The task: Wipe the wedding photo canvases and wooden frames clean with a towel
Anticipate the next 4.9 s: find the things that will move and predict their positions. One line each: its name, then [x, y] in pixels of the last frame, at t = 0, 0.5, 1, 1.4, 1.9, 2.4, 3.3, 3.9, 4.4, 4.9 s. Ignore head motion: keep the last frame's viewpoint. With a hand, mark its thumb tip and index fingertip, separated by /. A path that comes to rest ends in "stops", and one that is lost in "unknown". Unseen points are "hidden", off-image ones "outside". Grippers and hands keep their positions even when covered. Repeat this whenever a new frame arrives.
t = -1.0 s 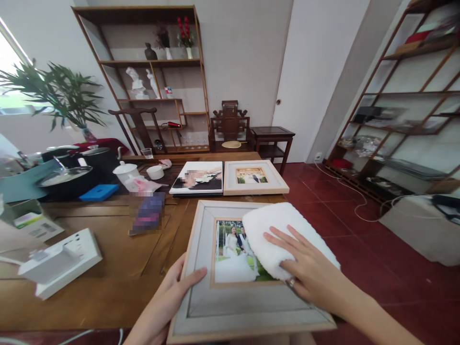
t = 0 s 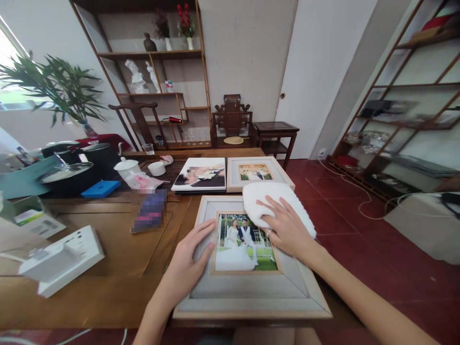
folded white towel: [277, 210] [273, 193] [296, 251] [287, 242] [282, 226] [285, 217] [281, 225] [290, 281] [272, 202] [283, 274]
left hand: [213, 243]/[219, 224] [208, 247]/[216, 227] [203, 245]/[215, 227] stops
right hand: [269, 226]/[258, 221] [275, 214]/[265, 208] [276, 282]/[264, 274] [273, 259]/[264, 253] [272, 254]/[255, 248] [278, 238]/[259, 230] [269, 248]/[251, 238] [266, 313]/[251, 300] [266, 222]/[249, 215] [264, 308]/[252, 308]

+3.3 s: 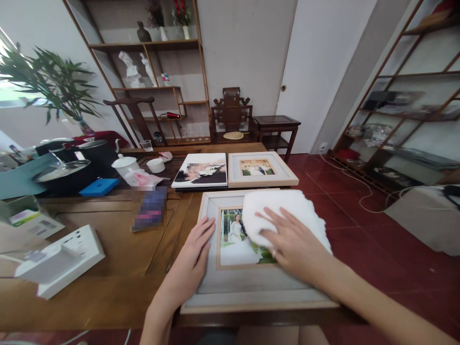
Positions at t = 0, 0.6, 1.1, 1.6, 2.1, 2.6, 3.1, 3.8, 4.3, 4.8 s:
folded white towel: [284, 221] [294, 277] [275, 197] [287, 270] [281, 199] [289, 280] [284, 211] [275, 203] [276, 265] [274, 205]
right hand: [273, 245]/[254, 235] [272, 312]/[256, 299] [269, 218]/[252, 211] [270, 307]/[256, 307] [273, 219]/[254, 211] [284, 331]/[263, 322] [270, 236]/[253, 226] [269, 225]/[249, 218] [273, 302]/[253, 309] [266, 230]/[249, 222]

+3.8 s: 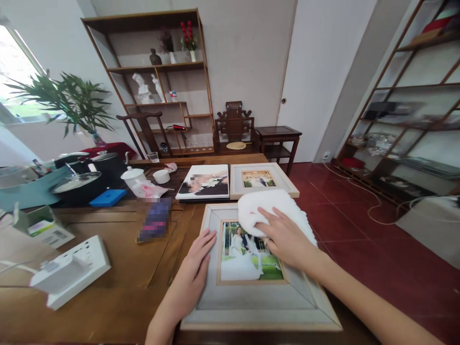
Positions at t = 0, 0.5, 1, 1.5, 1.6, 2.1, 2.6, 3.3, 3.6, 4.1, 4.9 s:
folded white towel: [275, 217] [276, 281] [274, 218] [273, 252] [271, 229] [268, 272] [262, 214] [266, 250] [262, 221] [273, 278] [253, 287]
left hand: [209, 255]/[220, 237] [209, 254]/[221, 236] [208, 255]/[220, 238] [208, 255]/[218, 237] [208, 256]/[219, 237] [208, 255]/[219, 236] [208, 256]/[220, 237] [208, 256]/[219, 237] [208, 255]/[218, 237] [206, 255]/[218, 237] [204, 250]/[207, 228]
right hand: [269, 239]/[250, 231] [274, 320]/[254, 327] [267, 244]/[250, 235] [266, 283]/[246, 273] [266, 252]/[247, 245] [249, 291]/[238, 280] [258, 237]/[241, 230] [253, 281]/[240, 276] [250, 247]/[236, 238] [262, 300]/[243, 295] [220, 326]/[213, 297]

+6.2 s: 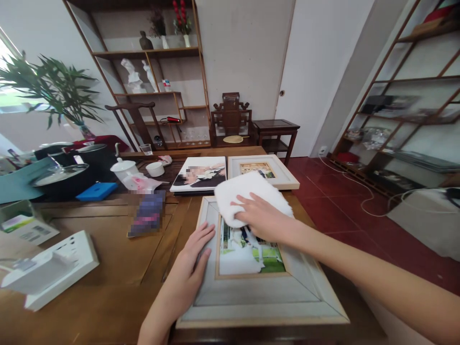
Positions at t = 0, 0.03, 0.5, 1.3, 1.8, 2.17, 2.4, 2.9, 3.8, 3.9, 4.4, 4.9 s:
folded white towel: [252, 199] [259, 199] [308, 271] [293, 230] [283, 234] [274, 212] [292, 287] [271, 201] [264, 211] [261, 202] [279, 284] [286, 198]
right hand: [255, 220]/[236, 220] [262, 220]/[243, 220] [300, 301]/[281, 304] [278, 264]/[261, 253] [272, 263]/[252, 252] [266, 238]/[249, 232] [266, 320]/[249, 302] [263, 225]/[247, 216] [256, 238]/[239, 226] [253, 227]/[236, 217] [276, 334]/[255, 335] [287, 224]/[264, 214]

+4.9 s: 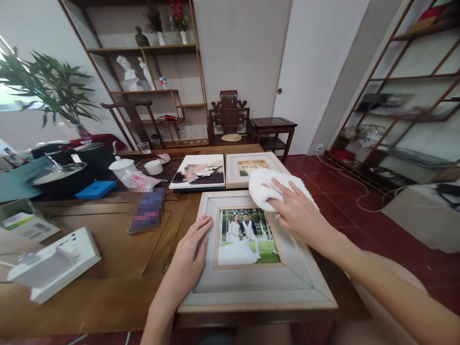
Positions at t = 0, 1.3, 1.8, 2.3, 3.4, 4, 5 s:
folded white towel: [280, 193] [226, 198] [259, 202] [284, 284] [318, 268] [287, 206] [280, 203]
left hand: [207, 237]/[216, 221] [215, 238]/[223, 225] [214, 237]/[216, 216] [216, 239]/[218, 220] [219, 236]/[224, 222] stops
right hand: [281, 218]/[260, 209] [231, 216]/[211, 215] [251, 222]/[233, 212] [255, 327]/[250, 324] [328, 312]/[291, 306] [282, 228]/[261, 220] [273, 228]/[257, 223]

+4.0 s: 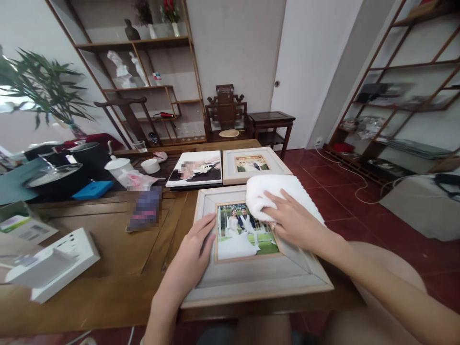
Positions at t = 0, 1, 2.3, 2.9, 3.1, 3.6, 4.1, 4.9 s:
folded white towel: [282, 200] [276, 198] [292, 269] [265, 192] [275, 220] [271, 213] [273, 242] [257, 203]
right hand: [278, 222]/[257, 215] [269, 222]/[254, 218] [274, 301]/[264, 302] [261, 213]/[245, 210] [266, 252]/[251, 247] [262, 237]/[246, 234] [260, 278]/[247, 272] [252, 228]/[236, 224]

